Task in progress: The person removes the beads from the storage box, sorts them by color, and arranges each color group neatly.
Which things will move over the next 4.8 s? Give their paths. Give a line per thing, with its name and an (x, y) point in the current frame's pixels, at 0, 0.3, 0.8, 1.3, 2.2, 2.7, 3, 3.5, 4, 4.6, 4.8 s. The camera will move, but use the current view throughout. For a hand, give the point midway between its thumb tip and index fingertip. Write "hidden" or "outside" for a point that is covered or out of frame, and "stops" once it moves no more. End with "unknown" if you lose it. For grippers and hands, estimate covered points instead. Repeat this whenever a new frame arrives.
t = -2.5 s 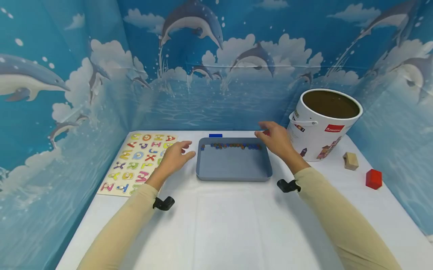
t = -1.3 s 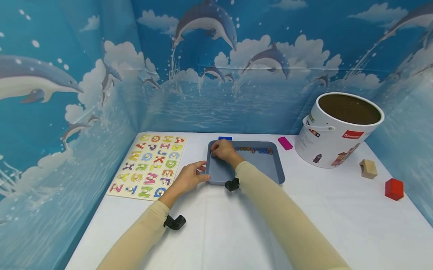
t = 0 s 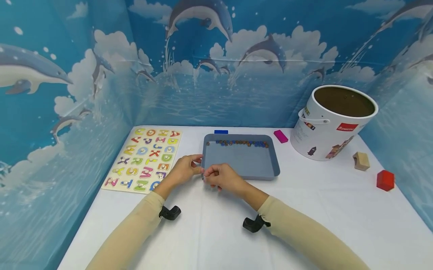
light blue glass bead: (204, 178) (202, 190) (202, 194) (201, 203) (199, 218) stops
right hand: (211, 179) (210, 191) (209, 194) (209, 204) (207, 220) (208, 209) (219, 150) (217, 142) (215, 145) (215, 146) (215, 143)

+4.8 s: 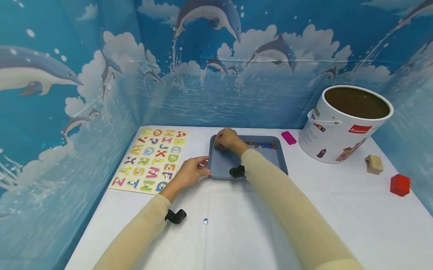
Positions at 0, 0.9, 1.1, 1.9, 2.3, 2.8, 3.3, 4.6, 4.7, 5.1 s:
amber glass bead: hidden (213, 189) (209, 194) (209, 196) stops
amber glass bead: hidden hidden hidden hidden hidden hidden hidden (231, 143) (231, 146) (225, 177)
right hand: (221, 144) (219, 190) (216, 197) (215, 199) (222, 182) (237, 138) (237, 143) (238, 142) (239, 146) (230, 178)

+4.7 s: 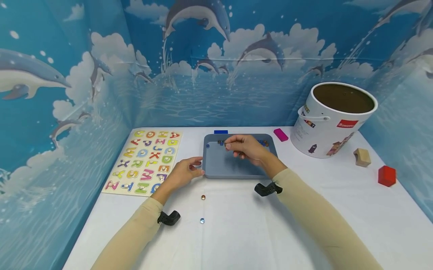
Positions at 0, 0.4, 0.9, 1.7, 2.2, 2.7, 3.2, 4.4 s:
amber glass bead: (225, 145) (219, 176) (209, 195) stops
right hand: (232, 145) (225, 176) (216, 196) (215, 197) (216, 196) (230, 160) (241, 151) (247, 144)

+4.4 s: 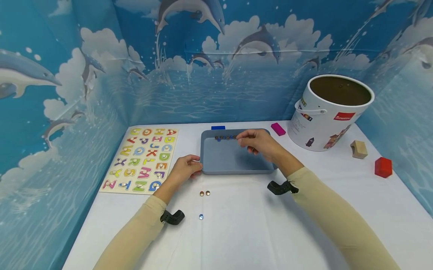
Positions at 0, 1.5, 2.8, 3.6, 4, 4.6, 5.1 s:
blue glass bead: hidden (217, 139) (215, 196) (207, 214) stops
right hand: (244, 140) (225, 141) (221, 197) (216, 216) (216, 217) (216, 217) (225, 187)

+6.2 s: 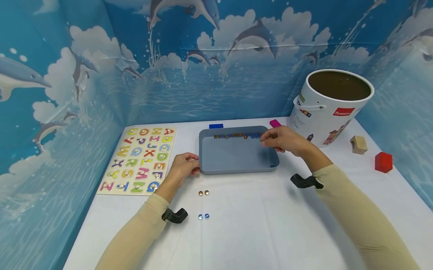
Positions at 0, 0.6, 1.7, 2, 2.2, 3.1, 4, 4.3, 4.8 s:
blue glass bead: (273, 165) (273, 165) hidden hidden hidden hidden (262, 140) (239, 163) (214, 208)
right hand: (268, 142) (271, 132) (276, 167) (276, 168) (275, 169) (277, 171) (268, 142) (245, 164) (222, 210)

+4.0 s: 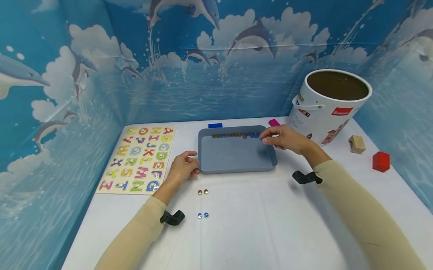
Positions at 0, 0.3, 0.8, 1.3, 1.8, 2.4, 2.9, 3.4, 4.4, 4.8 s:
blue glass bead: (261, 140) (239, 162) (213, 207) (213, 212) stops
amber glass bead: hidden hidden hidden hidden hidden hidden hidden hidden (242, 133) (223, 178)
right hand: (267, 141) (244, 163) (222, 209) (221, 213) (219, 181) (227, 126) (250, 131) (251, 137) (248, 129) (229, 177)

